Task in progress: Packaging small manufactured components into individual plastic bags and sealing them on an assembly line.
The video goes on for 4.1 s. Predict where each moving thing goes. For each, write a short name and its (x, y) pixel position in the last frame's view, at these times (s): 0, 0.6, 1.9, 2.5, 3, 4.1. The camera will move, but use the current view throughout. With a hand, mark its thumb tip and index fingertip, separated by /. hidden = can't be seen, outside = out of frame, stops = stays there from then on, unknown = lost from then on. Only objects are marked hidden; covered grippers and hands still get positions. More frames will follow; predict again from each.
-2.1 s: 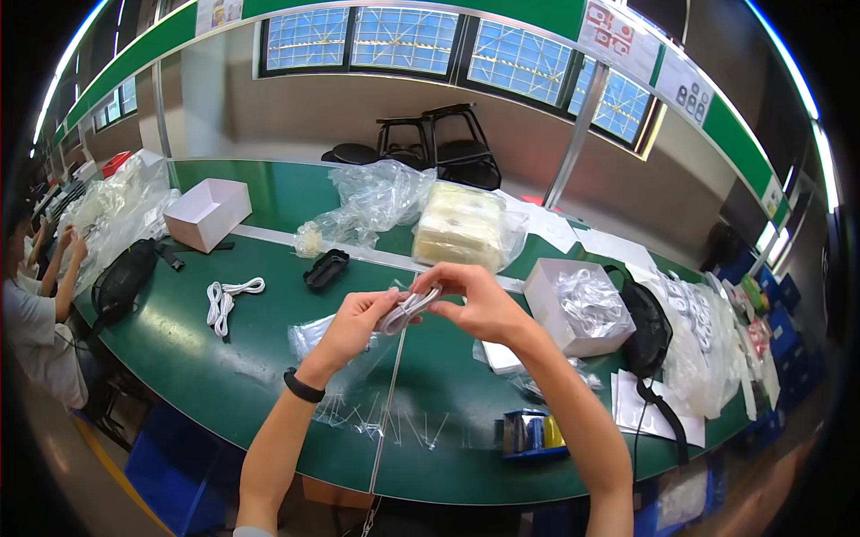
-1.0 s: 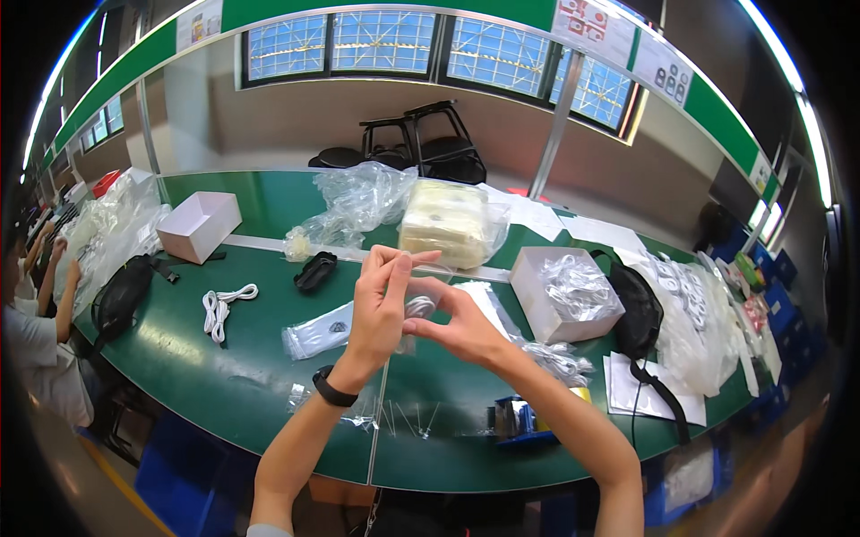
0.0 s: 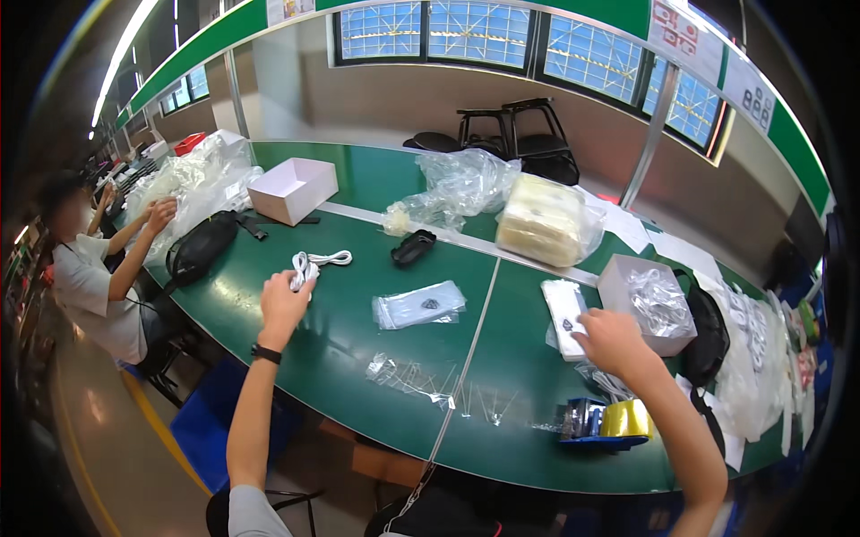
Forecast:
coiled white cable: (308, 275) (413, 276) (501, 265) (530, 258) (545, 246) (545, 224)
small clear plastic bag: hidden hidden (448, 271) (473, 232) (445, 251) (453, 272)
left hand: (309, 281)/(295, 274) (410, 292)/(401, 282) (427, 258)/(426, 255) (423, 241)/(458, 241) (427, 218)/(429, 210) (456, 268)/(456, 270)
right hand: (578, 335)/(590, 331) (413, 274)/(405, 287) (468, 253)/(481, 256) (507, 228)/(498, 241) (520, 228)/(525, 233) (511, 230)/(515, 213)

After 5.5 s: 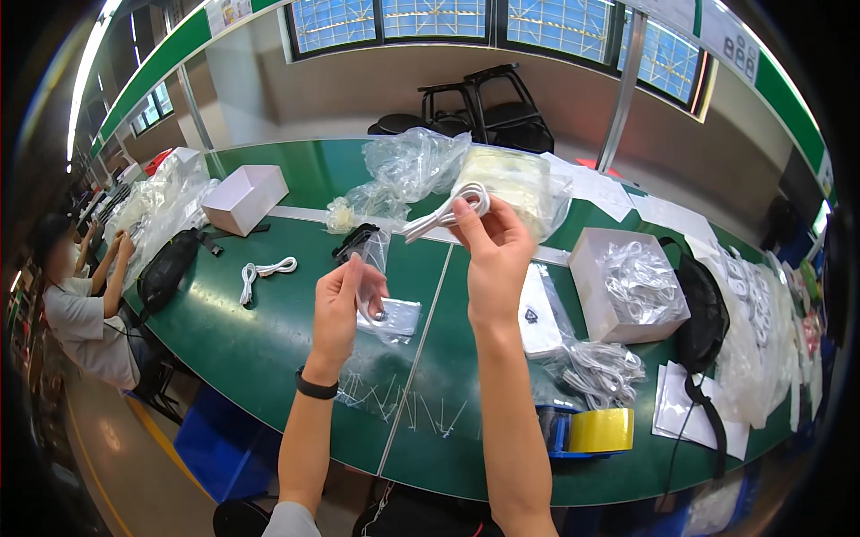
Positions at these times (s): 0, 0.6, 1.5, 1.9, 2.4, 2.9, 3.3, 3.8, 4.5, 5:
coiled white cable: (446, 213) (423, 217) (405, 246) (399, 263) (400, 283) (382, 273) (376, 274) (379, 280) (391, 274) (395, 303)
small clear plastic bag: (372, 270) (396, 271) (390, 279) (389, 287) (396, 298) (381, 279) (375, 278) (376, 279) (391, 277) (392, 293)
left hand: (354, 258)/(382, 282) (381, 270)/(383, 282) (384, 273)/(376, 260) (384, 275)/(387, 255) (389, 274)/(401, 259) (368, 263)/(377, 248) (362, 261)/(372, 250) (354, 263)/(358, 254) (384, 274)/(386, 261) (382, 279)/(393, 268)
right hand: (462, 199)/(461, 192) (427, 205)/(439, 193) (406, 221)/(429, 213) (384, 242)/(419, 239) (383, 250)/(427, 257) (395, 274)/(405, 267) (388, 277)/(407, 270) (383, 269)/(403, 266) (393, 243)/(394, 243) (375, 302)/(385, 297)

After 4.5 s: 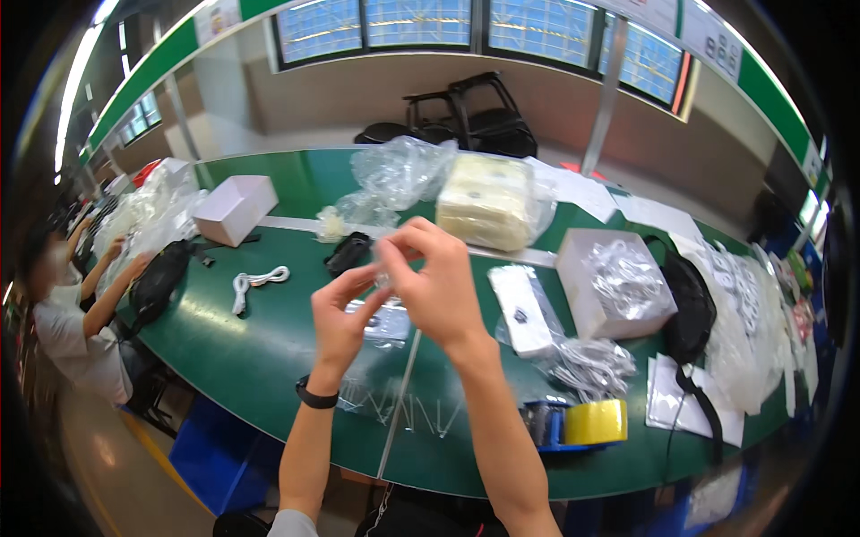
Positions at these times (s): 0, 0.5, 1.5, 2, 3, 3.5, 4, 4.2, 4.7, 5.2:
coiled white cable: (383, 279) (387, 307) hidden hidden hidden hidden hidden hidden hidden hidden
coiled white cable: (241, 293) (241, 293) (242, 287) (367, 258) (371, 319) (368, 295) (367, 270) (373, 253) (362, 291) (396, 256)
small clear plastic bag: hidden hidden hidden hidden (355, 311) (351, 308) (350, 271) (350, 243) (339, 264) (345, 269)
stack of clear plastic bags: (378, 321) (378, 321) (378, 321) (378, 321) (348, 317) (348, 321) stops
left hand: (375, 279)/(377, 266) (373, 284)/(384, 273) (243, 298)/(235, 289) (332, 296)/(330, 279) (340, 323)/(335, 296) (342, 319)/(333, 299) (346, 311)/(331, 289) (339, 303)/(319, 278) (321, 255)/(343, 238) (339, 263)/(352, 252)
right hand: (384, 248)/(385, 248) (368, 306)/(377, 301) (424, 354)/(443, 330) (345, 247)/(347, 259) (371, 322)/(376, 317) (363, 304)/(375, 296) (361, 279)/(373, 274) (362, 260)/(374, 259) (340, 282)/(352, 283) (380, 257)/(387, 252)

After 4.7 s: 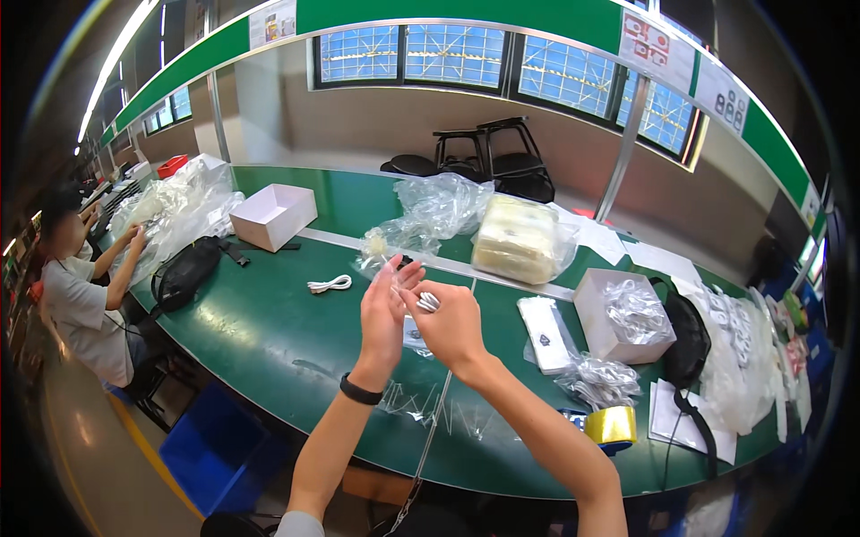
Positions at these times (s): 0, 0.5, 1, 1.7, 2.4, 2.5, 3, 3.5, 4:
coiled white cable: (427, 302) (465, 274) (488, 262) (473, 273) (466, 281) (465, 286) (449, 312) (442, 325) (453, 320)
small clear plastic bag: (402, 278) (406, 284) (428, 291) (440, 306) (446, 301) (448, 304) (446, 324) (444, 323) (453, 319)
left hand: (386, 268)/(403, 257) (402, 277)/(412, 270) (431, 297)/(434, 294) (448, 316)/(443, 307) (442, 308)/(444, 300) (443, 310)/(444, 302) (444, 307)/(459, 310) (433, 303)/(454, 308) (446, 310)/(450, 305)
right hand: (404, 294)/(412, 296) (446, 275)/(449, 272) (490, 234)/(484, 241) (483, 246)/(476, 256) (480, 254)/(482, 259) (474, 259)/(477, 264) (442, 283)/(459, 284) (445, 303)/(459, 288) (460, 296)/(468, 302)

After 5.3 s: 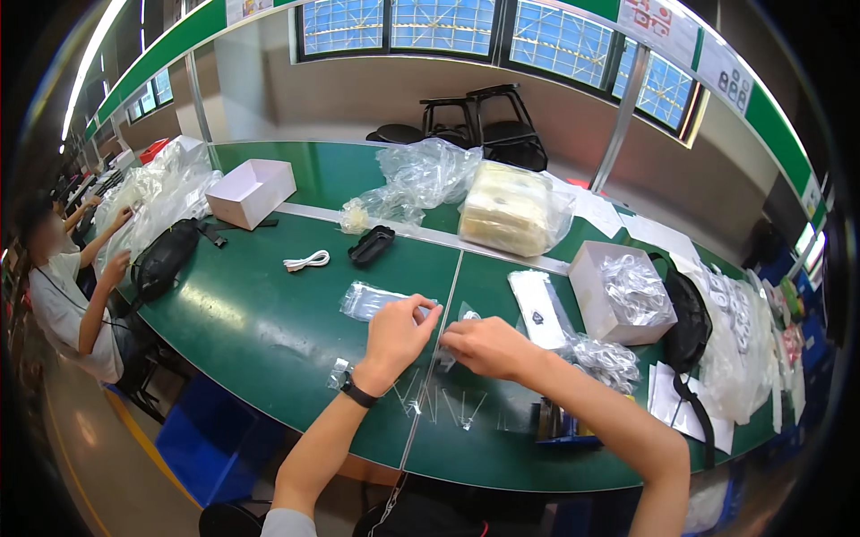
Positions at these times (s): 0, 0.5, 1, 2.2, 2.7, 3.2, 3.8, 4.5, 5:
coiled white cable: (306, 260) (306, 260) (306, 260) (402, 307) (415, 294) (411, 289) (448, 268) (434, 280) (498, 253)
small clear plastic bag: hidden hidden hidden hidden (380, 303) (379, 292) (416, 271) (404, 247) (435, 273)
left hand: (438, 311)/(430, 309) (435, 304)/(427, 304) (369, 275)/(362, 271) (358, 324)/(359, 297) (359, 323)/(348, 281) (375, 305)/(364, 300) (363, 299)/(359, 301) (406, 242)/(421, 242) (434, 267)/(437, 273)
right hand: (458, 354)/(449, 346) (593, 280)/(587, 277) (615, 327)/(614, 320) (384, 318)/(400, 309) (399, 302)/(415, 303) (399, 299)/(414, 301) (442, 277)/(451, 272) (414, 279)/(425, 271) (493, 220)/(491, 244)

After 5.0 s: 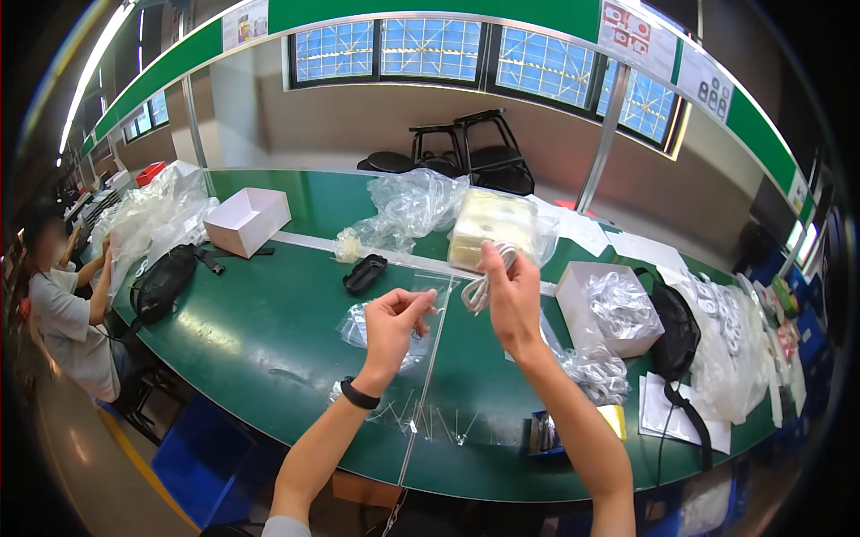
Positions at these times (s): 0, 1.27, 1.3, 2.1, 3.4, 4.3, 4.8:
coiled white cable: (488, 278) (469, 281) (468, 282) (467, 288) (445, 316) (471, 328) (460, 334)
small clear plastic bag: (429, 298) (452, 327) (450, 328) (438, 334) (423, 340) stops
left hand: (428, 293)/(431, 299) (440, 317)/(443, 318) (440, 317)/(444, 319) (433, 311)/(440, 292) (432, 315)/(441, 299) (429, 308)/(436, 292) (425, 304)/(432, 285)
right hand: (481, 248)/(481, 270) (466, 260)/(468, 283) (466, 262)/(468, 284) (465, 273)/(471, 283) (452, 339)/(460, 330) (462, 320)/(469, 318) (440, 336)/(446, 320)

